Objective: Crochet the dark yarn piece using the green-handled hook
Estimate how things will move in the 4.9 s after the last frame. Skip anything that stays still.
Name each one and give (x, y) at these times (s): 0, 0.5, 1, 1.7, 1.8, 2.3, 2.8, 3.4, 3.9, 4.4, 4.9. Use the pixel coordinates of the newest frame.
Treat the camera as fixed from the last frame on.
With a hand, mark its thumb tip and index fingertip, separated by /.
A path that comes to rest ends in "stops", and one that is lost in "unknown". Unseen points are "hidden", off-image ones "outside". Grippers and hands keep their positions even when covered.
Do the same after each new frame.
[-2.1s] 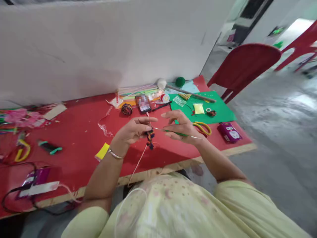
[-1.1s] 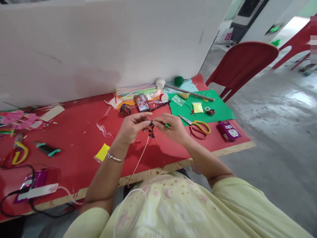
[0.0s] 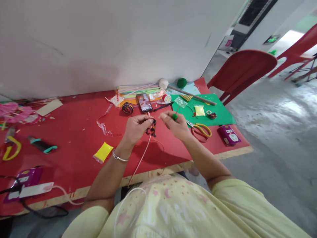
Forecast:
green-handled crochet hook: (175, 117) (175, 116) (175, 116) (175, 116) (175, 116) (174, 116) (174, 117) (174, 118) (171, 118) (169, 121) (169, 122)
dark and orange crochet piece: (152, 128) (154, 128) (155, 128) (155, 128) (155, 128) (155, 128) (156, 129) (156, 128) (158, 126) (154, 122) (155, 122)
left hand: (154, 120)/(154, 120) (153, 118)/(152, 118) (154, 119)/(153, 119) (154, 118)/(153, 119) (154, 118)/(152, 119) (154, 118)/(153, 119) (154, 118)/(153, 119) (155, 118)/(155, 119) (158, 120)/(158, 115) (157, 121)/(156, 111) (158, 120)/(154, 107)
right hand: (163, 113)/(159, 119) (184, 107)/(167, 113) (183, 107)/(167, 114) (182, 107)/(168, 114) (182, 107)/(168, 114) (182, 108)/(167, 114) (180, 109)/(167, 115) (177, 108)/(167, 115) (170, 113)/(165, 114) (165, 118)/(159, 123) (166, 118)/(163, 120)

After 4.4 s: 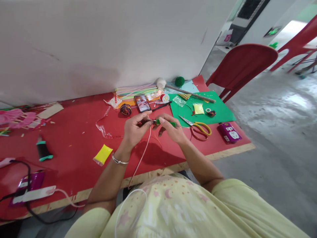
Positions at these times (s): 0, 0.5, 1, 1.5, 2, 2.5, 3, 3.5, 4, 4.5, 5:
green-handled crochet hook: (164, 122) (165, 123) (161, 121) (170, 122) (172, 126) (164, 124) (160, 130) (167, 128) (172, 127) (173, 122) (166, 125)
dark and orange crochet piece: (150, 123) (152, 123) (154, 129) (150, 119) (146, 126) (150, 129) (147, 123) (147, 131) (146, 130) (150, 130) (150, 127)
left hand: (153, 122)/(152, 112) (154, 121)/(150, 108) (151, 129)/(154, 118) (151, 122)/(149, 112) (146, 128)/(150, 121) (151, 122)/(150, 111) (151, 120)/(146, 109) (146, 126)/(148, 116) (146, 126)/(148, 118) (150, 126)/(152, 118) (150, 123)/(153, 113)
right hand: (160, 119)/(155, 124) (162, 119)/(159, 121) (160, 117)/(158, 125) (162, 120)/(156, 121) (164, 126)/(158, 128) (161, 120)/(154, 123) (154, 128)/(152, 121) (158, 131)/(152, 123) (163, 130)/(157, 126) (166, 121)/(161, 128) (161, 123)/(154, 120)

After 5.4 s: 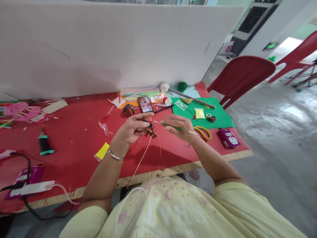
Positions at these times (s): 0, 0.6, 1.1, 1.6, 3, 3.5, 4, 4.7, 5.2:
green-handled crochet hook: (174, 128) (169, 124) (166, 122) (173, 117) (171, 127) (164, 130) (174, 126) (170, 126) (174, 125)
dark and orange crochet piece: (151, 130) (151, 123) (156, 131) (154, 128) (155, 129) (151, 123) (150, 132) (153, 125) (149, 134)
left hand: (150, 126)/(153, 115) (158, 123)/(157, 111) (157, 128)/(158, 118) (156, 127)/(155, 117) (158, 126)/(157, 113) (157, 121)/(151, 107) (153, 129)/(154, 116) (160, 123)/(155, 111) (152, 131)/(154, 120)
right hand: (164, 130)/(159, 124) (166, 119)/(161, 124) (164, 115)/(162, 123) (163, 119)/(168, 124) (165, 123)/(162, 130) (159, 127)/(157, 122) (165, 130)/(161, 125) (167, 119)/(161, 124) (166, 129)/(161, 124)

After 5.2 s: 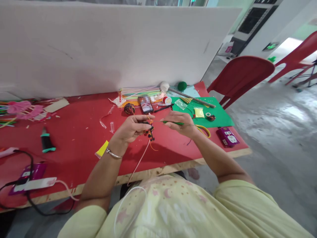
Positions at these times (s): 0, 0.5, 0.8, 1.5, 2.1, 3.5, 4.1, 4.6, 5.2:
green-handled crochet hook: (174, 122) (175, 121) (168, 127) (175, 122) (174, 130) (165, 123) (164, 126) (172, 125) (176, 124)
dark and orange crochet piece: (150, 131) (155, 129) (153, 122) (154, 129) (155, 133) (156, 127) (153, 123) (146, 133) (147, 134)
left hand: (152, 128)/(155, 118) (159, 128)/(160, 120) (160, 121)/(154, 109) (157, 126)/(157, 121) (156, 131)/(158, 127) (156, 124)/(155, 117) (157, 120)/(153, 112) (151, 126)/(152, 117) (153, 129)/(156, 122)
right hand: (166, 126)/(162, 122) (169, 118)/(167, 127) (162, 122)/(159, 123) (165, 125)/(165, 126) (165, 133)/(161, 130) (164, 117)/(159, 124) (163, 122)/(156, 123) (163, 126)/(158, 123) (167, 125)/(164, 127)

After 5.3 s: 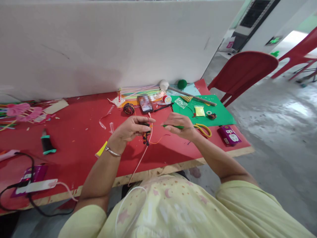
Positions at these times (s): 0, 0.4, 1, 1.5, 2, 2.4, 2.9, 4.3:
green-handled crochet hook: (175, 126) (174, 132) (168, 125) (168, 126) (175, 125) (167, 124) (170, 117) (172, 134)
dark and orange crochet piece: (146, 135) (147, 136) (149, 126) (151, 136) (145, 135) (150, 122) (153, 133) (153, 130)
left hand: (151, 129)/(155, 122) (151, 129)/(155, 121) (157, 126)/(156, 115) (152, 128)/(155, 118) (150, 132)/(154, 123) (157, 120)/(154, 112) (155, 130)/(156, 124) (153, 127)/(155, 126)
right hand: (164, 129)/(161, 126) (164, 133)/(160, 130) (164, 119)/(163, 127) (162, 124)/(157, 125) (167, 130)/(164, 130) (165, 117)/(160, 124) (163, 115)/(169, 124) (158, 132)/(162, 135)

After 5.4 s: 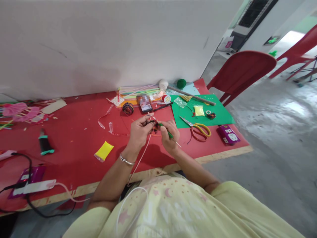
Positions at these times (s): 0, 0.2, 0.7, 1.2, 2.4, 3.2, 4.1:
green-handled crochet hook: (166, 131) (168, 128) (165, 125) (171, 122) (169, 122) (164, 120) (152, 96)
dark and orange crochet piece: (155, 126) (152, 130) (151, 123) (148, 133) (146, 137) (154, 129) (145, 106)
left hand: (155, 123)/(154, 116) (155, 125)/(155, 116) (155, 121)/(149, 109) (150, 126)/(152, 115) (148, 129)/(151, 121) (156, 124)/(156, 115) (143, 94)/(139, 101)
right hand: (161, 127)/(157, 125) (162, 126)/(156, 124) (163, 119)/(155, 121) (163, 125)/(159, 122) (161, 124)/(157, 124) (163, 110)/(159, 122) (143, 103)/(143, 98)

